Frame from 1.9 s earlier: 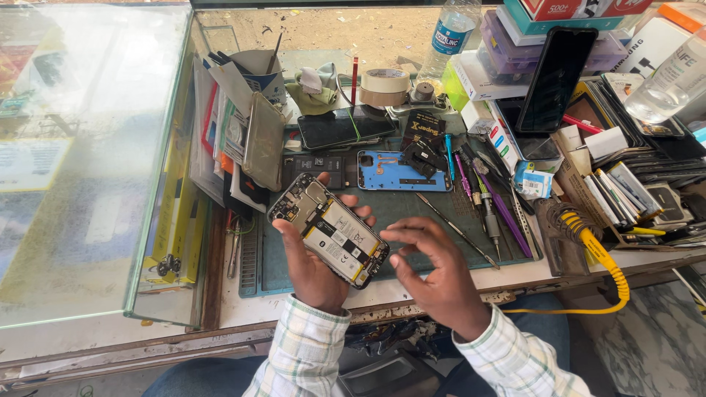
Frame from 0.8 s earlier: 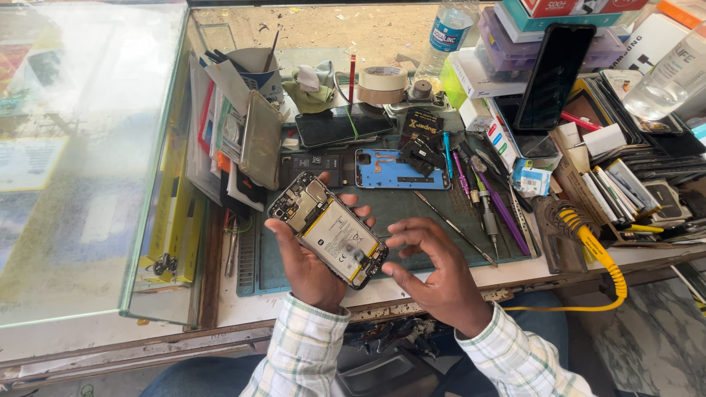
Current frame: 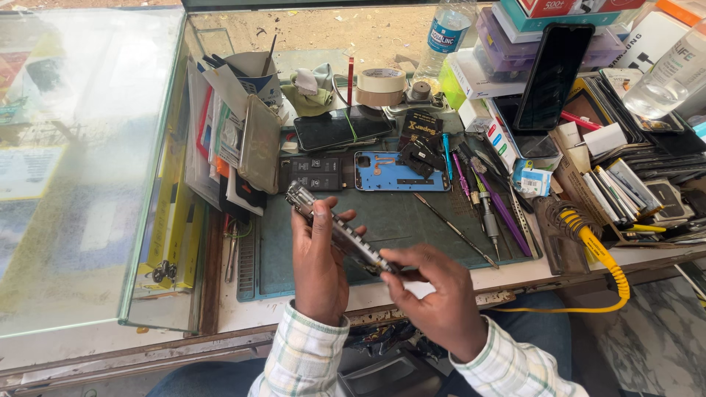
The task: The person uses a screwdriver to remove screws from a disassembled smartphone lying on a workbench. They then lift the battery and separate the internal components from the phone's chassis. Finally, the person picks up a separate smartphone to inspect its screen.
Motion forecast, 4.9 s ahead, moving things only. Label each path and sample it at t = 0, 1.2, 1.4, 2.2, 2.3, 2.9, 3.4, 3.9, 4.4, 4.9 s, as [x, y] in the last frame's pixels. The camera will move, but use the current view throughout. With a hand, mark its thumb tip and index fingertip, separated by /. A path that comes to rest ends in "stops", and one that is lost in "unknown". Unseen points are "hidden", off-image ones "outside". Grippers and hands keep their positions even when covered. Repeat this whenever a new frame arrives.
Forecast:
phone chassis: [340, 230] [346, 225] [338, 225] [333, 232] [334, 233] [346, 239] [355, 240] [367, 235] [371, 238] [383, 233]
white and yellow phone battery: [350, 246] hidden hidden hidden hidden hidden [339, 225] [356, 248] [362, 251] [366, 246]
cracked phone display panel: hidden hidden hidden [334, 232] [335, 233] [352, 237] [361, 238] [373, 234] [376, 236] hidden
left hand: [316, 209]/[323, 196] [356, 212]/[327, 191] [337, 211]/[325, 194] [299, 207]/[344, 187] [303, 209]/[338, 189] [341, 218]/[336, 191] [355, 219]/[342, 189] [370, 218]/[350, 185] [374, 217]/[356, 186] [401, 226]/[362, 187]
right hand: [385, 278]/[384, 250] [365, 302]/[369, 273] [367, 304]/[366, 278] [386, 288]/[387, 271] [377, 296]/[378, 279] [392, 255]/[368, 247] [395, 258]/[369, 246] [403, 248]/[376, 233] stops

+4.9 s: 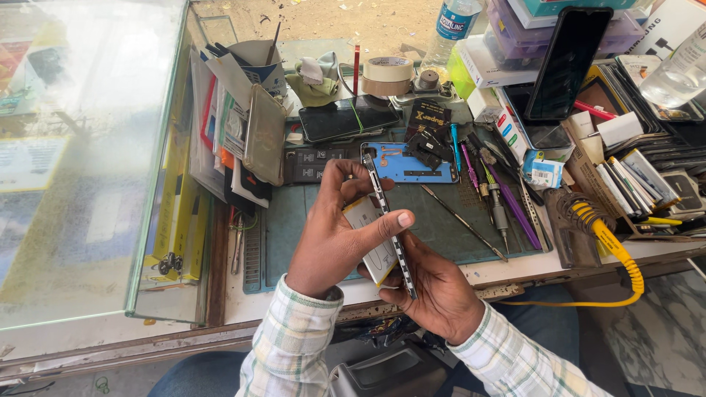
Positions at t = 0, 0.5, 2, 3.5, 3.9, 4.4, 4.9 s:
phone chassis: [389, 226] [385, 230] [346, 204] [334, 227] [327, 229] [320, 231] [316, 233]
white and yellow phone battery: [372, 239] [366, 239] [400, 218] stops
cracked phone display panel: hidden hidden [348, 200] [336, 226] [328, 229] [321, 231] [318, 232]
left hand: [407, 219]/[367, 179] [403, 228]/[364, 179] [356, 189]/[307, 186] [318, 194]/[325, 185] [300, 198]/[316, 187] [289, 205]/[306, 191] [288, 205]/[303, 189]
right hand: [413, 240]/[382, 223] [414, 237]/[387, 225] [383, 249]/[378, 218] [416, 257]/[424, 240] [463, 238]/[471, 221] [469, 205]/[474, 203] [452, 184]/[456, 182]

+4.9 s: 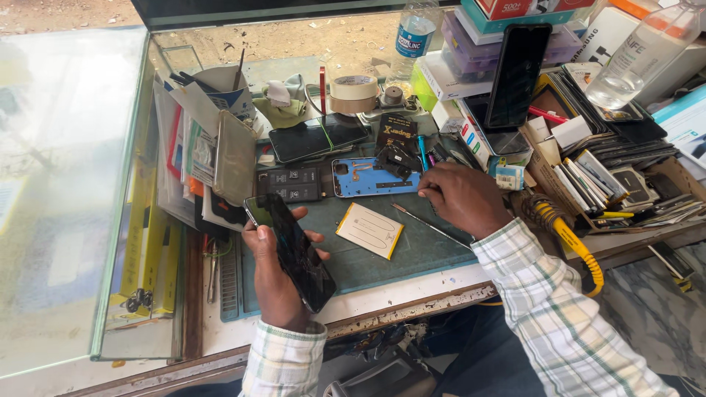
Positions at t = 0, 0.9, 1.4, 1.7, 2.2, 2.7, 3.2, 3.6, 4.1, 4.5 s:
phone chassis: [289, 253] [289, 252] [295, 251] [295, 252] [310, 261] [326, 273] stops
cracked phone display panel: [290, 251] [291, 251] [296, 250] [296, 250] [310, 261] [326, 273] stops
small thin metal blade: hidden hidden hidden hidden [394, 209] [355, 208] [356, 211] [345, 214] hidden hidden
left hand: [258, 228]/[273, 209] [255, 227]/[274, 207] [251, 229]/[294, 200] [254, 227]/[296, 199] [264, 229]/[319, 202] [288, 238]/[336, 213] [288, 239]/[337, 212] [301, 240]/[345, 222] [305, 238]/[349, 231] [302, 236]/[347, 230]
right hand: [421, 193]/[425, 190] [413, 200]/[398, 194] [427, 210]/[431, 202] [432, 210]/[431, 201] [399, 213]/[397, 205] [372, 214]/[366, 205] [372, 218]/[368, 208] [356, 219]/[354, 210] [353, 220]/[350, 210] [347, 221]/[345, 210]

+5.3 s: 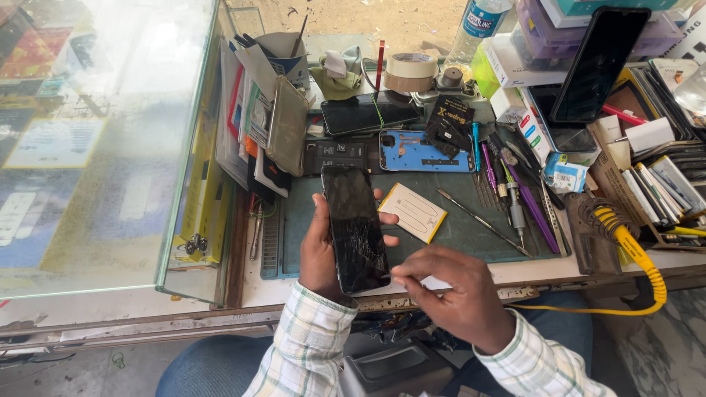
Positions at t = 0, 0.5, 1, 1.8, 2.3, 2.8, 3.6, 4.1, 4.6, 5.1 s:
phone chassis: [355, 229] [353, 231] [353, 231] [339, 229] [354, 226] [356, 222] [382, 227] [390, 226] [370, 229] [349, 232]
cracked phone display panel: [355, 229] [354, 231] [354, 231] [341, 227] [357, 219] [359, 214] [398, 220] [407, 210] [453, 196] [456, 199]
small thin metal blade: [388, 276] [358, 295] [356, 295] [371, 288] [418, 253] [425, 246] hidden hidden [417, 236] [417, 236]
left hand: [312, 196]/[377, 191] [313, 196]/[376, 190] [314, 196]/[372, 192] [290, 212]/[334, 184] [330, 212]/[320, 200] [354, 210]/[335, 193] [394, 208]/[351, 183] [403, 207]/[359, 185] [379, 203]/[337, 182] [358, 206]/[319, 189]
right hand: [401, 282]/[400, 270] [370, 302]/[370, 290] [367, 306]/[373, 299] [375, 298]/[385, 297] [421, 262]/[432, 262] [431, 253]/[440, 249] [428, 247]/[416, 227] [419, 247]/[417, 252] [459, 223]/[450, 222] [469, 227]/[453, 219]

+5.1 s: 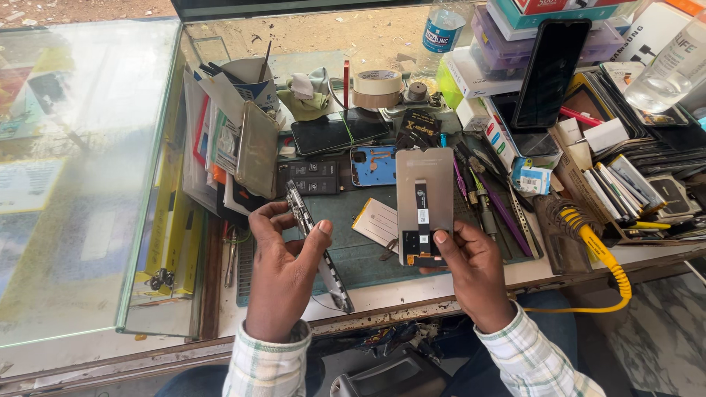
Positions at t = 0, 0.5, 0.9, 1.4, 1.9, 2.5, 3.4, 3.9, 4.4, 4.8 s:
phone chassis: [319, 248] [319, 259] [317, 254] [327, 251] [328, 252] [331, 249] [327, 249] [327, 252] [332, 231] [361, 230]
cracked phone display panel: [426, 207] [419, 212] [450, 204] [472, 200] [466, 201] stops
left hand: [325, 223]/[288, 207] [345, 251]/[300, 220] [343, 270]/[310, 217] [344, 278]/[326, 214] [352, 273]/[322, 220] [352, 259]/[327, 223] [353, 266]/[317, 211] [347, 278]/[324, 216] [346, 253]/[326, 204] [378, 231]/[341, 186]
right hand: [439, 235]/[425, 227] [437, 239]/[423, 235] [464, 231]/[454, 221] [488, 222]/[479, 215] [483, 222]/[473, 218] [481, 223]/[470, 219] [484, 225]/[472, 226] [484, 224]/[471, 224] [484, 224]/[471, 220] [485, 225]/[472, 218]

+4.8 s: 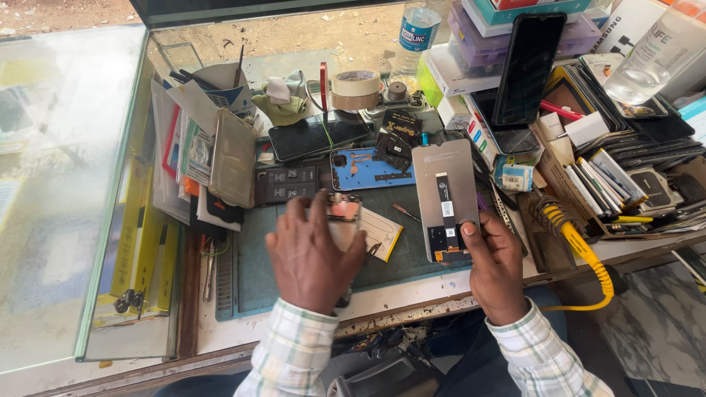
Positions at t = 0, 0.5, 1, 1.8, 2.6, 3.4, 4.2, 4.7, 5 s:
phone chassis: [341, 237] [309, 245] [309, 246] [308, 247] [298, 255] stops
cracked phone display panel: [447, 202] [440, 202] [438, 205] [436, 208] [409, 231] [399, 233] [398, 235] [393, 235] [390, 233]
left hand: [359, 237]/[319, 193] [330, 238]/[286, 195] [330, 242]/[284, 198] [333, 237]/[284, 198] [413, 265]/[394, 244] [396, 255]/[386, 252] [413, 271]/[377, 235] stops
right hand: [467, 227]/[454, 220] [461, 228]/[446, 221] [461, 227]/[446, 221] [459, 229]/[444, 225] [446, 250]/[430, 242] [434, 263]/[427, 219] [434, 265]/[426, 221] [433, 267]/[428, 230] [433, 271]/[432, 264]

